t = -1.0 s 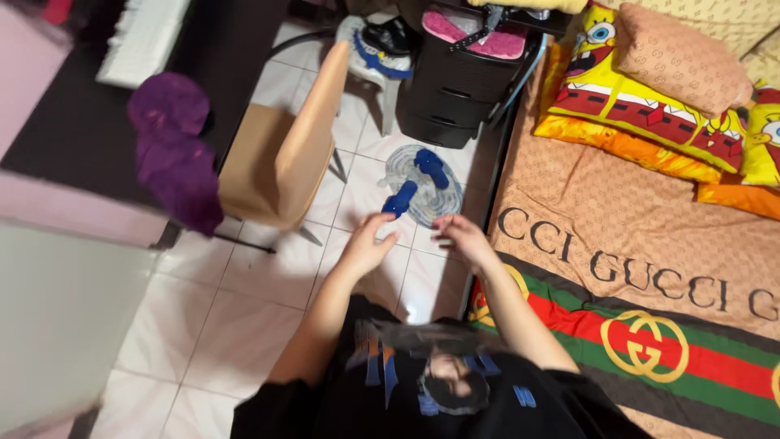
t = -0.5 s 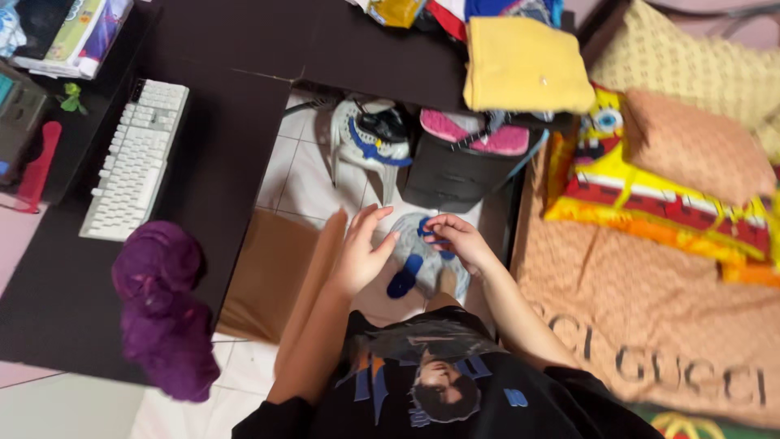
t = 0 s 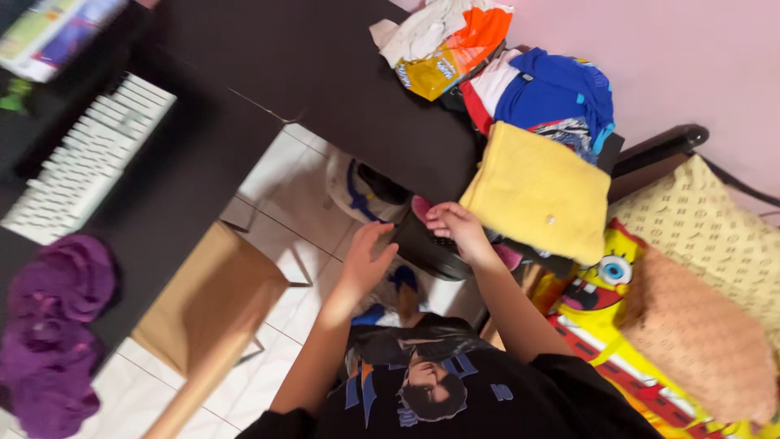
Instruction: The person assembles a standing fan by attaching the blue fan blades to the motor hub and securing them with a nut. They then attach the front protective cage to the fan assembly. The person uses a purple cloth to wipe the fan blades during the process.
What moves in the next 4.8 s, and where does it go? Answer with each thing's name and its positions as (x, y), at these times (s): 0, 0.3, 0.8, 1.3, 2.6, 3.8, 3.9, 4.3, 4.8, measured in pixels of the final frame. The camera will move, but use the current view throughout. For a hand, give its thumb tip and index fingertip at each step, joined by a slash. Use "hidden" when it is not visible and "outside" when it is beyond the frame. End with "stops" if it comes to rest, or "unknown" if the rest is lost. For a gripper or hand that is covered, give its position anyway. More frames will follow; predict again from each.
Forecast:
purple cloth: (55, 332) (55, 332) (55, 332) (55, 332) (234, 122) (68, 275) (66, 281) (44, 391) outside
left hand: (395, 248)/(390, 227) (420, 223)/(411, 204) (351, 226)/(334, 209) (107, 350)/(104, 337) (169, 245)/(161, 238) (45, 283)/outside (28, 286)/outside outside outside
right hand: (441, 214)/(433, 213) (445, 194)/(437, 195) (386, 185)/(377, 183) (162, 279)/(145, 261) (196, 148)/(197, 121) (80, 265)/(67, 249) (81, 264)/(69, 248) outside outside

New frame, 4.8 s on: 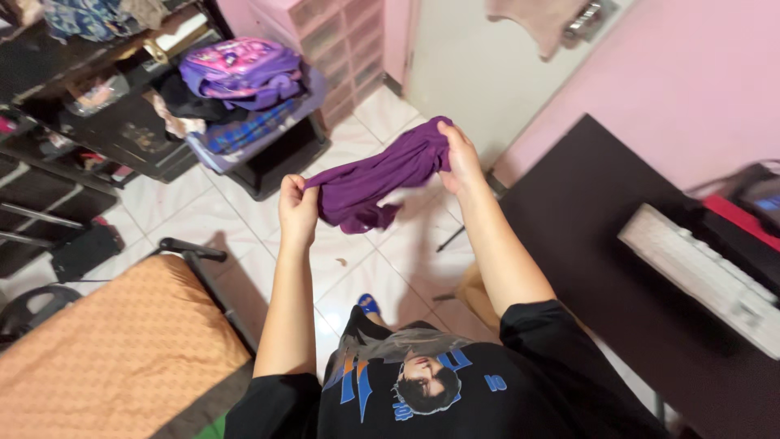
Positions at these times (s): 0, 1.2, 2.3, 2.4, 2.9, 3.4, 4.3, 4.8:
purple cloth: (375, 180) (419, 56) (511, 32) (499, 39) (416, 96) (342, 78) outside outside
cream door with metal knob: (494, 73) (494, 73) outside outside outside outside outside outside
left hand: (316, 181)/(307, 186) (415, 65)/(413, 58) (508, 37)/(506, 28) (496, 44)/(497, 36) (430, 86)/(432, 77) (345, 47)/(339, 44) outside outside
right hand: (442, 125)/(434, 125) (440, 24)/(438, 25) (556, 48)/(567, 60) (544, 53)/(556, 68) (472, 125)/(475, 129) (377, 88)/(375, 76) (454, 6)/(446, 8) outside

